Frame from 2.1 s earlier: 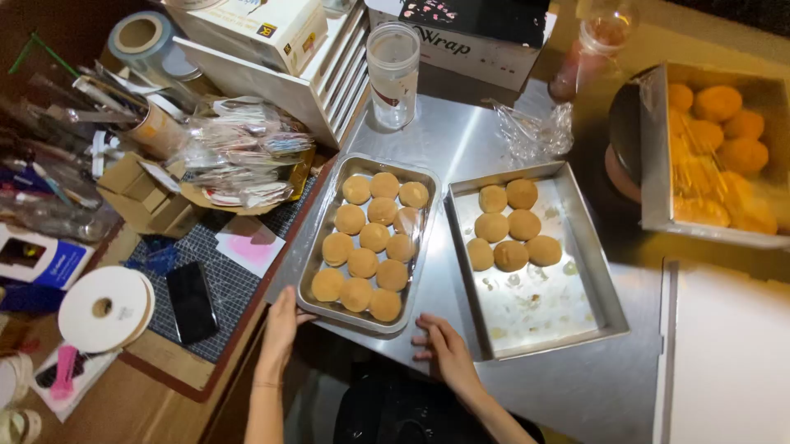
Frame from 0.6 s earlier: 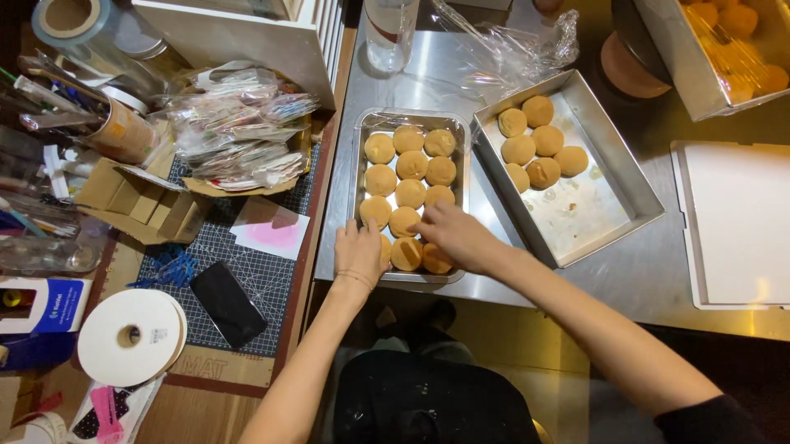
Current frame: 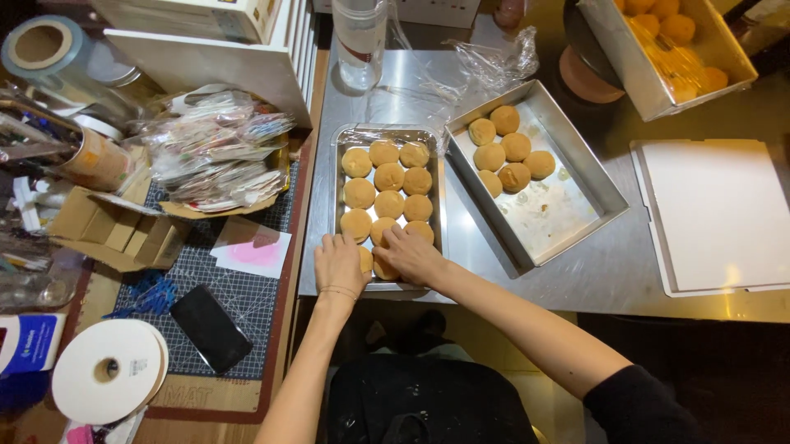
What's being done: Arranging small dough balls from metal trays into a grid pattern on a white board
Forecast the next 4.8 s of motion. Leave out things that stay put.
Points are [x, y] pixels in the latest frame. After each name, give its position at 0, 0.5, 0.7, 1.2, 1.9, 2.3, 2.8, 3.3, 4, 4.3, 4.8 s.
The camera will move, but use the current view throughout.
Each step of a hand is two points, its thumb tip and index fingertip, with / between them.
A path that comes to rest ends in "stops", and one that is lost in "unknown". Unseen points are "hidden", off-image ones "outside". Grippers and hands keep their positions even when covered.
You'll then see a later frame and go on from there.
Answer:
white board: [713, 216] [713, 216] [713, 216] [710, 218] [684, 230] [688, 220] stops
golden dough ball: [360, 261] [269, 269] [319, 281] [691, 257] [784, 297] [669, 239] [655, 239] [650, 242] stops
golden dough ball: [386, 264] [407, 261] [599, 252] outside outside [735, 243] [696, 244] [680, 246] stops
cracked golden dough ball: [513, 178] [513, 178] [513, 178] [513, 178] [513, 178] [513, 178] [513, 178] [513, 178] [498, 179] [499, 180] [562, 171]
left hand: [368, 277]/[350, 246] [252, 272]/[268, 254] [313, 260]/[327, 255] [700, 247]/[693, 249] [788, 284]/[789, 287] [695, 248]/[670, 221] [665, 259]/[662, 224] [657, 260]/[658, 227] [505, 200]/[500, 168] [503, 197]/[499, 166] [567, 190]/[569, 155]
right hand: [399, 264]/[384, 251] [414, 284]/[408, 243] [586, 274]/[592, 227] outside outside [724, 261]/[732, 231] [686, 268]/[701, 226] [667, 263]/[687, 232] [700, 232]/[705, 219] [725, 260]/[720, 250] [774, 272]/[773, 261]

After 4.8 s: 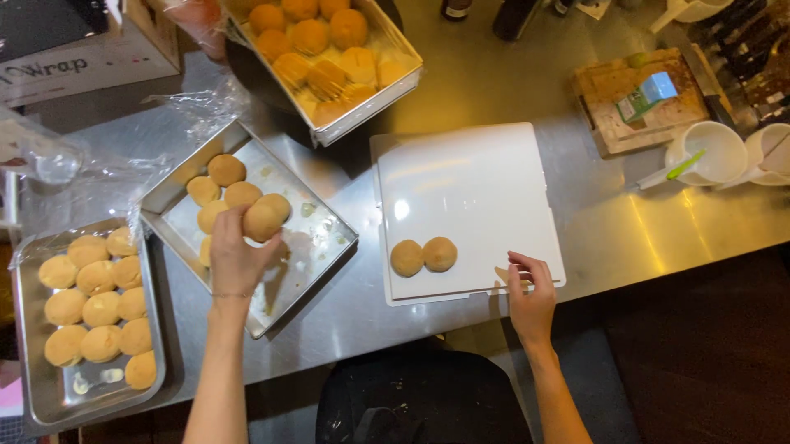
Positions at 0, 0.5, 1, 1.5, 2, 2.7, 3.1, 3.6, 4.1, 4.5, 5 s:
cracked golden dough ball: [260, 221] [476, 239] [478, 242] [478, 246] [480, 246] [480, 246] [480, 246] [480, 246] [480, 246] [479, 246] [486, 249]
golden dough ball: [102, 308] [102, 308] [102, 308] [102, 308] [102, 308] [102, 308] [111, 302] [93, 302] [508, 248] [521, 237] [515, 238]
left hand: [277, 238]/[250, 206] [474, 263]/[476, 216] [453, 277]/[451, 219] [423, 272]/[411, 233] [390, 308]/[372, 272] [26, 318]/[3, 310] [138, 311]/[94, 290] [118, 313]/[80, 297] [519, 273]/[495, 237] [484, 271]/[481, 229] [488, 264]/[487, 233]
right hand: [512, 266]/[509, 254] [477, 267]/[485, 222] [477, 263]/[480, 226] [476, 267]/[479, 230] [486, 247]/[498, 222] [228, 311]/[222, 309] [245, 309]/[242, 303] [323, 281]/[319, 276] [498, 268]/[510, 226] [500, 261]/[511, 222] [508, 263]/[509, 231]

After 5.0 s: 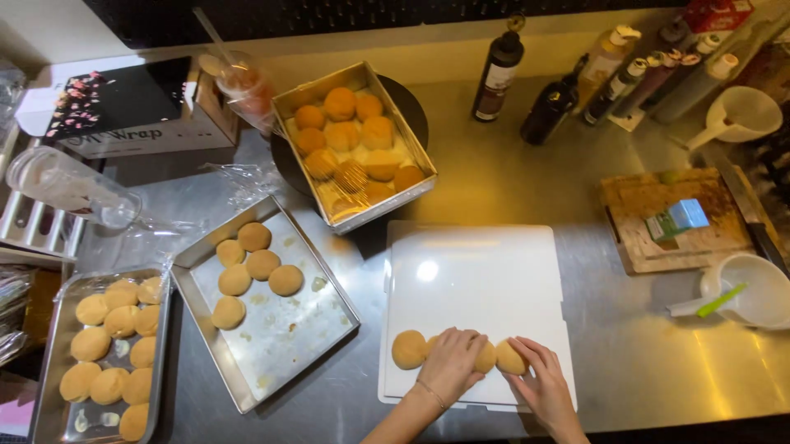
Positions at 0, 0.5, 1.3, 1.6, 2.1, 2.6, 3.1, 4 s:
golden dough ball: [510, 356] [487, 346] [438, 325] [438, 325] [438, 325] [438, 325] [509, 350] [511, 353]
golden dough ball: hidden hidden hidden [330, 128] [340, 135] [354, 155] [543, 359] [465, 313]
clear plastic wrap sheet: [352, 148] [354, 151] [385, 93] [357, 81] stops
left hand: [483, 374]/[484, 340] [315, 229]/[328, 227] outside/[358, 9] [234, 64]/[229, 51] [288, 202]/[284, 188] [271, 220]/[255, 203] [498, 385]/[499, 343] [493, 331]/[460, 295]
right hand: [506, 375]/[509, 341] [447, 206]/[448, 197] [415, 96]/[420, 111] [354, 123]/[347, 95] [323, 172]/[319, 139] [353, 180]/[361, 134] [535, 380]/[543, 343] [495, 371]/[512, 338]

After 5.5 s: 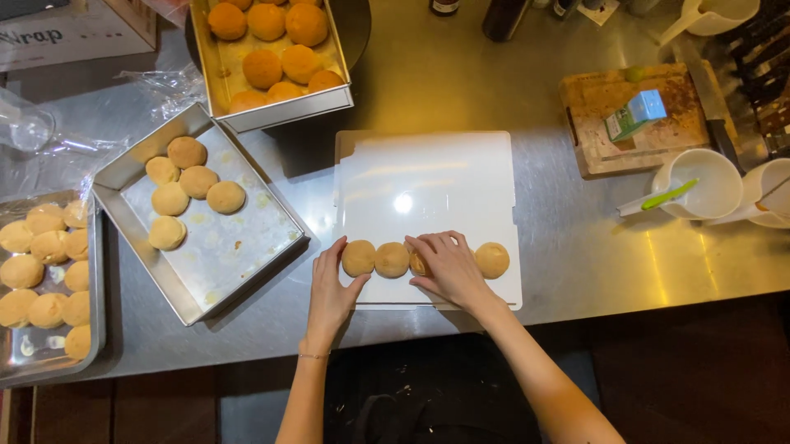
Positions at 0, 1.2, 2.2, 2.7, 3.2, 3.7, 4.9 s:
golden dough ball: [226, 197] [230, 198] [491, 220] [449, 223] [450, 225] hidden [446, 227]
golden dough ball: [197, 181] [197, 181] [197, 181] [197, 181] [197, 181] [197, 181] [172, 193]
left hand: [369, 279]/[345, 239] [151, 285]/[161, 277] [418, 222]/[424, 217] [427, 216]/[436, 212] [424, 220]/[433, 214] [293, 210]/[298, 196] [183, 217]/[151, 191]
right hand: [412, 282]/[406, 240] [224, 210]/[232, 190] [476, 233]/[497, 204] [435, 243]/[447, 211] [474, 224]/[461, 218] [435, 199]/[436, 188] [178, 214]/[171, 176]

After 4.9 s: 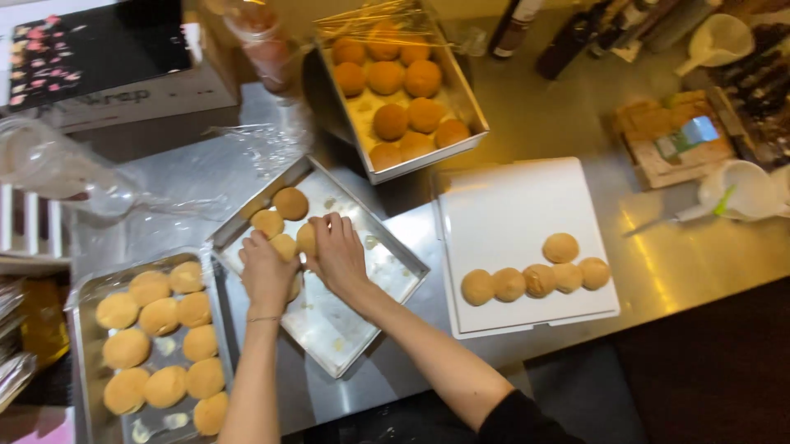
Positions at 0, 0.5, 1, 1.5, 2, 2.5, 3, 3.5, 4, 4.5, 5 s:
golden dough ball: [283, 247] [310, 239] [489, 215] [480, 213] stops
golden dough ball: [309, 239] [580, 204] [505, 187] stops
golden dough ball: [165, 386] [165, 386] [165, 386] [165, 386] [160, 387] outside [476, 243] stops
golden dough ball: [205, 377] [205, 377] [205, 377] [205, 377] [198, 378] [191, 379] [513, 236] [504, 243] stops
golden dough ball: [211, 413] [211, 413] [211, 413] [211, 413] [211, 413] [211, 413] [211, 413] [211, 413] [211, 413] [221, 402] [184, 406]
left hand: [297, 262]/[265, 240] [330, 245]/[294, 233] [506, 234]/[475, 200] [188, 394]/[154, 372] [166, 405]/[148, 379] outside [487, 263]/[469, 234] [475, 238]/[464, 236] [472, 272]/[459, 249] [234, 414]/[215, 381] [212, 413]/[180, 393]
right hand: [313, 260]/[312, 223] [564, 218]/[585, 187] [502, 203]/[502, 170] [348, 289]/[333, 283] [202, 365]/[199, 363] [216, 394]/[185, 364] [501, 239]/[521, 228] [509, 226]/[518, 246] [522, 220]/[523, 222] [231, 346]/[216, 329] [174, 352]/[176, 347]

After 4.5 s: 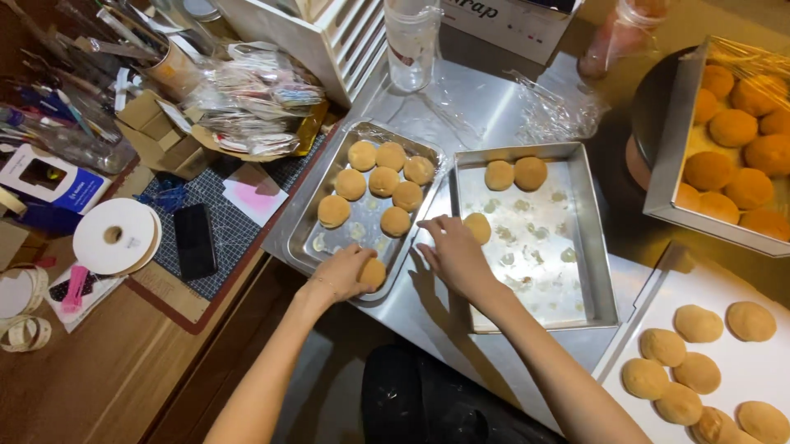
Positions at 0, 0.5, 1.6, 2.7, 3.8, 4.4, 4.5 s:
golden dough ball: [370, 274] [358, 256] [723, 386] [734, 392] [731, 396] hidden hidden
golden dough ball: [395, 221] hidden outside [772, 342] outside outside outside
left hand: [372, 289]/[375, 257] [370, 277]/[359, 245] [721, 409]/[731, 378] [788, 330]/[772, 324] [731, 415]/[736, 377] [768, 443]/[774, 410] outside/[785, 409]
right hand: [422, 245]/[421, 225] [374, 215]/[376, 213] outside [719, 398]/[744, 379] outside outside outside

